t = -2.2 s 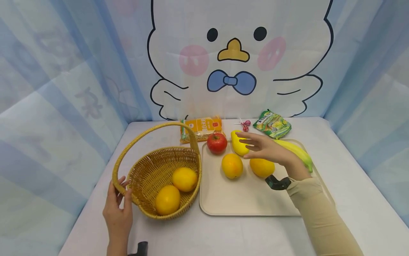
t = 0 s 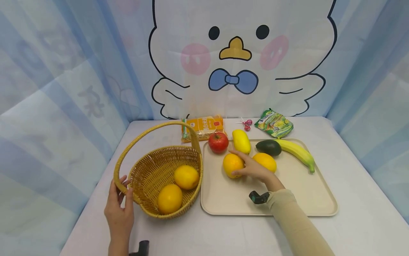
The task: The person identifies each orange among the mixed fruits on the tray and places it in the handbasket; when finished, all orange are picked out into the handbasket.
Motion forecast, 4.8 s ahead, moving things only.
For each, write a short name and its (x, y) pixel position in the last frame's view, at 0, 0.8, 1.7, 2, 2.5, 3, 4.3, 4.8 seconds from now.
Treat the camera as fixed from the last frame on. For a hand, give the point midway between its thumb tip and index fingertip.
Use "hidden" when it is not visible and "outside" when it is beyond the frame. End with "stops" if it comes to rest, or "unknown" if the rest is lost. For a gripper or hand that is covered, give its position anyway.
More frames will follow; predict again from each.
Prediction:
orange: (234, 166) (234, 165) (233, 156) (234, 151) (231, 150) (223, 150) (198, 154) (190, 155)
right hand: (231, 160) (231, 161) (231, 154) (231, 149) (229, 148) (220, 147) (195, 152) (188, 154)

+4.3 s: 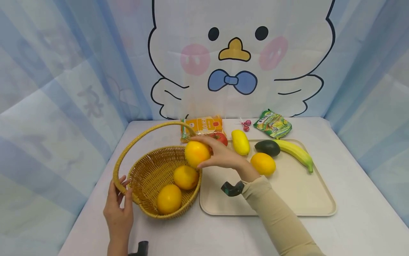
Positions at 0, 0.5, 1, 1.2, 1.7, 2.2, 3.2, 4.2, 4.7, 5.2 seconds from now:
orange: (197, 154) (190, 155) (186, 156) (184, 156) (180, 157) (176, 158) (172, 158) (167, 159) (162, 158) (158, 159)
right hand: (195, 152) (188, 154) (183, 154) (182, 155) (178, 156) (174, 156) (169, 158) (164, 157) (159, 157) (155, 158)

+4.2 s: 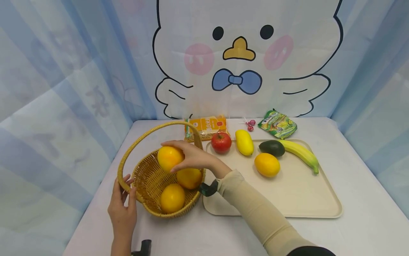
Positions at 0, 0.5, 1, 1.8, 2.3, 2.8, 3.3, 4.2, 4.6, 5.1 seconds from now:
orange: (171, 159) (165, 157) (162, 159) (158, 164) (155, 168) (156, 170) (157, 174) (158, 177) (162, 178) (162, 178)
right hand: (168, 157) (163, 156) (159, 157) (155, 162) (153, 166) (153, 169) (154, 173) (154, 174) (152, 172) (153, 168)

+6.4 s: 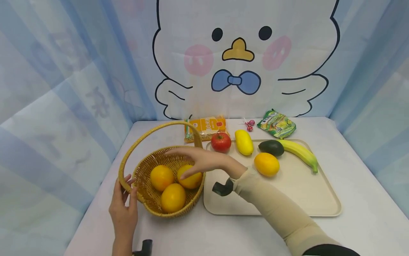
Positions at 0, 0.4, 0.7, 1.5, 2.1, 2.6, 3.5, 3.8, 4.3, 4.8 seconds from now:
right hand: (175, 166) (193, 161) (204, 157) (239, 149) (260, 140) (268, 138) (270, 139) (270, 141) (269, 150) (266, 156)

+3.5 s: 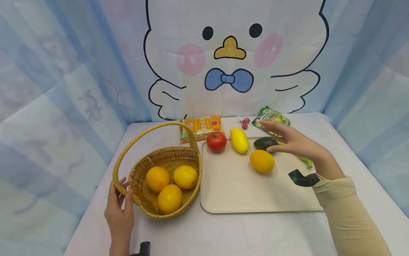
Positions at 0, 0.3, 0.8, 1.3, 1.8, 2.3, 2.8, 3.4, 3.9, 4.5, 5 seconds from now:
orange: (262, 161) (262, 161) (262, 161) (262, 161) (261, 161) (261, 161) (261, 161) (261, 156) (262, 148) (259, 147) (254, 146)
right hand: (263, 136) (263, 138) (263, 147) (261, 153) (259, 157) (259, 158) (259, 157) (259, 152) (260, 144) (256, 143) (252, 142)

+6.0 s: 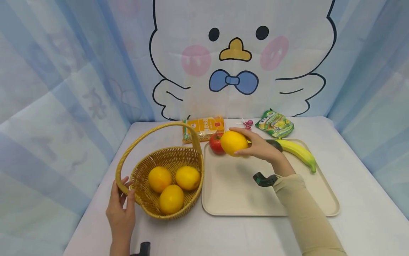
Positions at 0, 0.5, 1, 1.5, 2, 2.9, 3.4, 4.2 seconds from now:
orange: (234, 143) (221, 143) (210, 145) (201, 149) (193, 152) (182, 154) (180, 154) (178, 155)
right hand: (231, 141) (218, 141) (209, 144) (199, 147) (191, 150) (179, 152) (177, 151) (175, 153)

